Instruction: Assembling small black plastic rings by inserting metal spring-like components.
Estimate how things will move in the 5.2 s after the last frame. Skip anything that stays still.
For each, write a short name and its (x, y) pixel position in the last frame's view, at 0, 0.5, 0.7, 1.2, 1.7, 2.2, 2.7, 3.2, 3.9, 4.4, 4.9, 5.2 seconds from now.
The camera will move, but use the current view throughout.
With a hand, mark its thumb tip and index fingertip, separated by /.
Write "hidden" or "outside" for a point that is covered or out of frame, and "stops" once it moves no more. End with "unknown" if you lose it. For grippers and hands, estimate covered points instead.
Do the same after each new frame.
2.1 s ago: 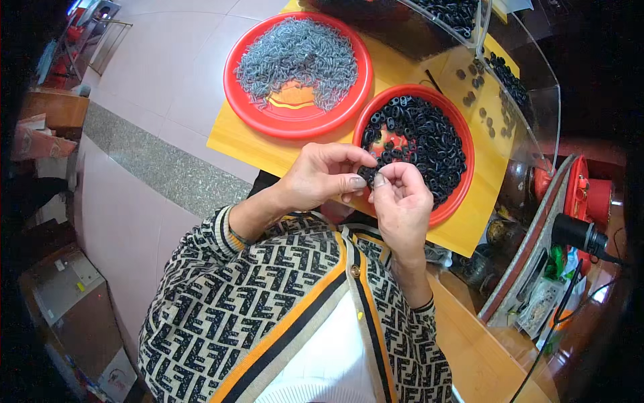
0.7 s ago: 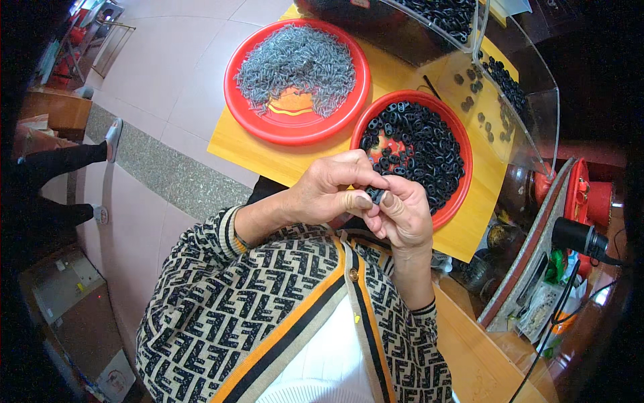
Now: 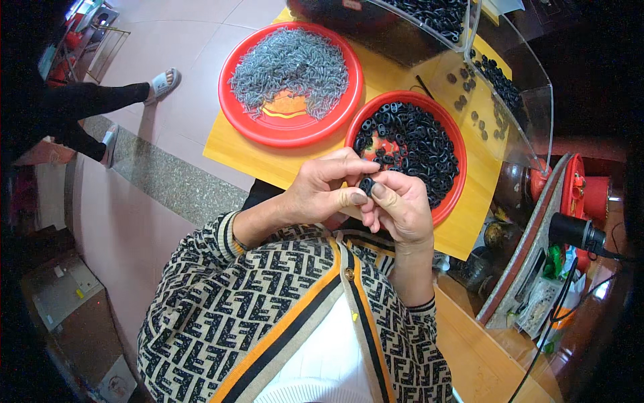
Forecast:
black plastic ring: hidden hidden hidden hidden hidden (380, 164) (384, 174) (390, 175) (375, 176) stops
left hand: (364, 198)/(378, 171) (324, 176)/(329, 155) (306, 170)/(309, 151) (258, 112)/(260, 99) (267, 116)/(265, 110) (283, 114)/(287, 107) (312, 115)/(309, 115) (300, 112)/(303, 112) (348, 153)/(357, 132) (274, 95)/(275, 87) (282, 109)/(282, 107) (293, 114)/(291, 112)
right hand: (379, 185)/(367, 191) (521, 95)/(508, 92) (392, 142)/(396, 137) (380, 154)/(387, 149) (385, 155)/(391, 152) (382, 165)/(382, 161) (391, 174)/(383, 167) (396, 174)/(392, 170) (377, 182)/(378, 169) (383, 181)/(384, 169) (381, 182)/(380, 171) (381, 183)/(381, 175)

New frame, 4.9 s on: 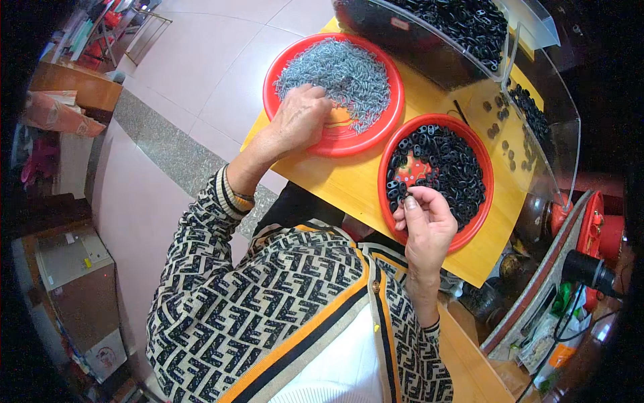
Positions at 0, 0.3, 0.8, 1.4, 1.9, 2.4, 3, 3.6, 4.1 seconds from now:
black plastic ring: (408, 193) (408, 195) (404, 198) (401, 200) (394, 206) (429, 211) (432, 212) (420, 191) (416, 185)
black plastic ring: hidden hidden hidden hidden hidden hidden (421, 179) (404, 190) (403, 183)
small metal spring: hidden hidden (395, 197) (395, 200) (391, 206) (422, 214) (426, 214) (413, 192) (411, 186)
left hand: (321, 117)/(322, 114) (332, 123)/(331, 120) (391, 196)/(390, 176) (389, 200)/(394, 184) (387, 205)/(393, 196) (408, 185)/(421, 173) (416, 183)/(423, 177) (403, 197)/(413, 186) (404, 193)/(414, 176)
right hand: (409, 199)/(410, 189) (409, 200)/(410, 192) (403, 204)/(407, 193) (403, 205)/(405, 196) (397, 214)/(400, 207) (431, 218)/(432, 210) (434, 216)/(435, 209) (425, 195)/(424, 186) (424, 189)/(421, 180)

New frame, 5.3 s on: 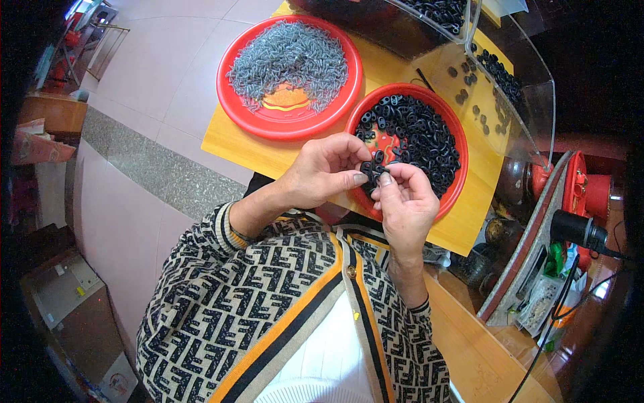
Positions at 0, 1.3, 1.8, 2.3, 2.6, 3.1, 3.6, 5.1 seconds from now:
black plastic ring: (382, 172) (378, 187) (379, 198) (380, 186) (438, 134) hidden hidden hidden
black plastic ring: (367, 168) (371, 183) (375, 196) (377, 185) (436, 135) hidden hidden hidden
left hand: (364, 178)/(368, 158) (364, 189)/(375, 175) (370, 206)/(384, 190) (372, 195)/(384, 177) (362, 186)/(374, 158) (288, 114)/(289, 110) (285, 113)/(287, 108) (354, 175)/(360, 143)
right hand: (383, 176)/(387, 169) (387, 190)/(370, 182) (388, 200)/(374, 195) (391, 188)/(380, 184) (451, 144)/(448, 147) (450, 139)/(446, 134) (405, 159)/(406, 153) (372, 173)/(371, 161)

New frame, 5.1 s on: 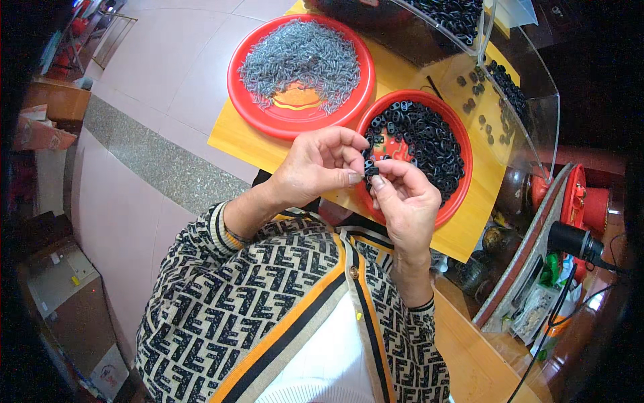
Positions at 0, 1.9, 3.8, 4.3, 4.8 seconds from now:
black plastic ring: (372, 174) (410, 186) (390, 168) stops
small metal spring: (363, 175) (404, 191) (382, 169) stops
left hand: (359, 177)/(366, 146) (376, 160)/(383, 151) (366, 183)/(372, 167) (367, 175)/(372, 163) (364, 170)/(372, 156)
right hand: (376, 176)/(376, 164) (414, 191)/(414, 183) (394, 172)/(393, 163) (389, 172)/(387, 164) (387, 175)/(390, 169)

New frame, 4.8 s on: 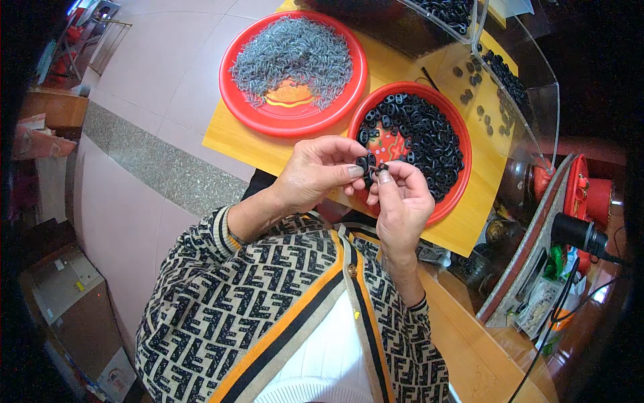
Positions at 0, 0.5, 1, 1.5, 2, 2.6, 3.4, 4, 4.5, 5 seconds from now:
black plastic ring: (382, 168) (380, 170) (376, 170) (372, 177) (373, 194) (376, 189) hidden hidden hidden hidden
black plastic ring: (362, 163) (365, 166) (366, 168) (364, 175) (368, 191) (372, 187) hidden hidden hidden hidden
left hand: (358, 168)/(366, 154) (360, 172)/(369, 157) (361, 179)/(372, 158) (359, 183)/(369, 168) (363, 198)/(376, 184) (366, 196)/(379, 182) (310, 156)/(313, 135) (302, 115)/(304, 111) (305, 120)/(310, 115) (362, 173)/(365, 145)
right hand: (382, 173)/(385, 166) (379, 175)/(382, 167) (376, 174)/(377, 169) (383, 178)/(371, 171) (383, 195)/(365, 187) (381, 188)/(368, 183) (511, 110)/(501, 103) (387, 144)/(389, 138) (389, 166)/(388, 161) (384, 179)/(386, 165)

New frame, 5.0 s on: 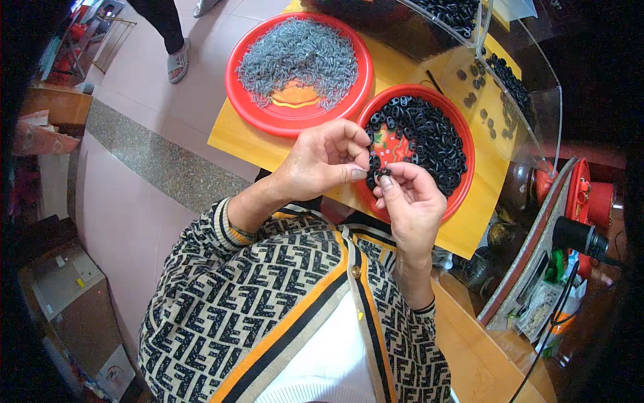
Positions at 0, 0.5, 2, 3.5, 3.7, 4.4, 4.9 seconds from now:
black plastic ring: (384, 173) (377, 177) (387, 177) (384, 163) (382, 163) (378, 162) (375, 180)
black plastic ring: hidden hidden hidden (365, 159) (366, 161) (367, 162) (367, 174)
small metal spring: (369, 172) (371, 179) (382, 181) (377, 165) (376, 165) hidden hidden
left hand: (363, 173)/(367, 145) (368, 182)/(373, 152) (365, 135)/(364, 131) (360, 166)/(370, 146) (361, 169)/(372, 150) (365, 176)/(377, 153) (358, 185)/(375, 169)
right hand: (385, 180)/(387, 166) (381, 185)/(382, 173) (391, 180)/(389, 170) (384, 166)/(386, 163) (382, 166)/(385, 163) (378, 165)/(380, 162) (382, 180)/(368, 166)

